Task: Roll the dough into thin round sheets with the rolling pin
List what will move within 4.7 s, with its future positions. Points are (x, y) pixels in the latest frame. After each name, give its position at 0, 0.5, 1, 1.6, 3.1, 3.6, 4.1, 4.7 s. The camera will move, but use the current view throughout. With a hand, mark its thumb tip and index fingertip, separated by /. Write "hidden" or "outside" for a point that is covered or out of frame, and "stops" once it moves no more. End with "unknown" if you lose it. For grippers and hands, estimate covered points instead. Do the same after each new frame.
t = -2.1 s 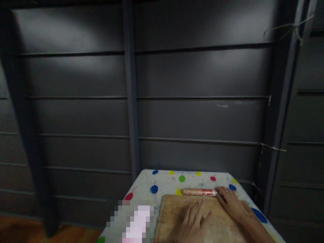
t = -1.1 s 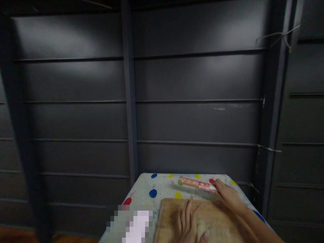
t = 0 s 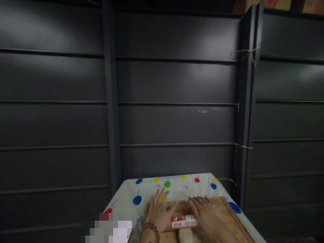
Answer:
wooden rolling pin with red and white label: (180, 222) (181, 229) (185, 240) (183, 224) (184, 240) (183, 225) (181, 219) (184, 231)
piece of pale dough: (186, 236) (186, 239) (186, 234) (186, 239) outside (187, 239) (188, 234) outside
left hand: (172, 204)/(167, 194) (177, 215)/(174, 200) (177, 228)/(174, 207) (179, 208)/(176, 194) (177, 236)/(180, 217) (176, 215)/(178, 204) (174, 203)/(173, 189) (177, 221)/(177, 208)
right hand: (196, 213)/(188, 203) (195, 220)/(189, 211) (199, 236)/(191, 216) (192, 213)/(188, 207) (203, 238)/(193, 220) (196, 222)/(189, 210) (190, 203)/(186, 197) (198, 225)/(190, 218)

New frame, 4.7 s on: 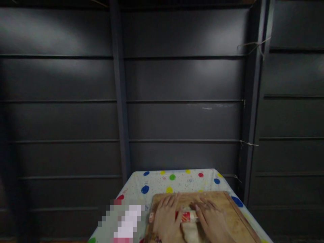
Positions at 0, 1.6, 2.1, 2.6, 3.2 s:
wooden rolling pin with red and white label: (186, 217) (186, 231) (189, 238) (193, 237) (205, 187)
left hand: (180, 208)/(180, 197) (174, 218)/(179, 208) (176, 232)/(182, 217) (172, 238)/(183, 224) (191, 224)/(195, 210)
right hand: (199, 212)/(192, 207) (191, 208)/(186, 199) (193, 221)/(190, 209) (203, 242)/(200, 228) (213, 201)/(212, 194)

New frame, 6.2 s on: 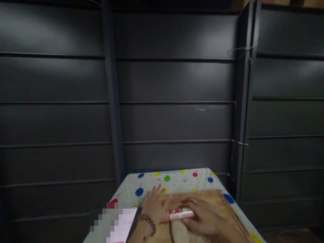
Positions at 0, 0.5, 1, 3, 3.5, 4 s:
wooden rolling pin with red and white label: (179, 214) (178, 214) (178, 223) (179, 224) (179, 225) (183, 226)
piece of pale dough: (180, 230) (179, 228) (180, 234) (180, 239) (179, 238) hidden
left hand: (167, 197)/(165, 190) (169, 198)/(165, 189) (166, 216)/(169, 202) (170, 214)/(172, 201) unknown
right hand: (186, 218)/(183, 209) (188, 202)/(183, 194) (192, 220)/(185, 208) (183, 189)/(182, 185) (177, 197)/(176, 189) (175, 214)/(170, 204)

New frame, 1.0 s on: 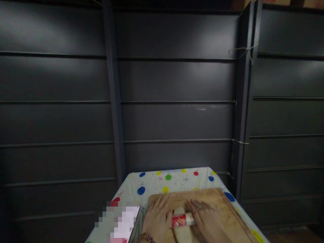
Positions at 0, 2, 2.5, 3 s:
right hand: (195, 218)/(187, 206) (185, 187)/(184, 184) (179, 195)/(178, 187) (178, 211)/(173, 202)

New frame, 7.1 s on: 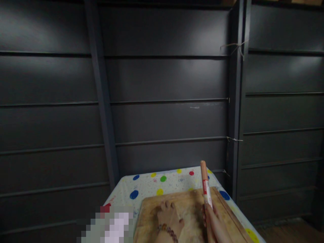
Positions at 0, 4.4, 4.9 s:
piece of pale dough: (173, 224) (170, 236) (173, 211)
left hand: (180, 223)/(174, 206) (173, 218)/(169, 214) (171, 203)/(172, 205)

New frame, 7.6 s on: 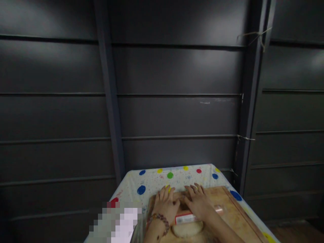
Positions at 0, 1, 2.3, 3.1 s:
left hand: (175, 201)/(173, 190) (177, 195)/(169, 182) (178, 195)/(173, 186) (181, 209)/(173, 193)

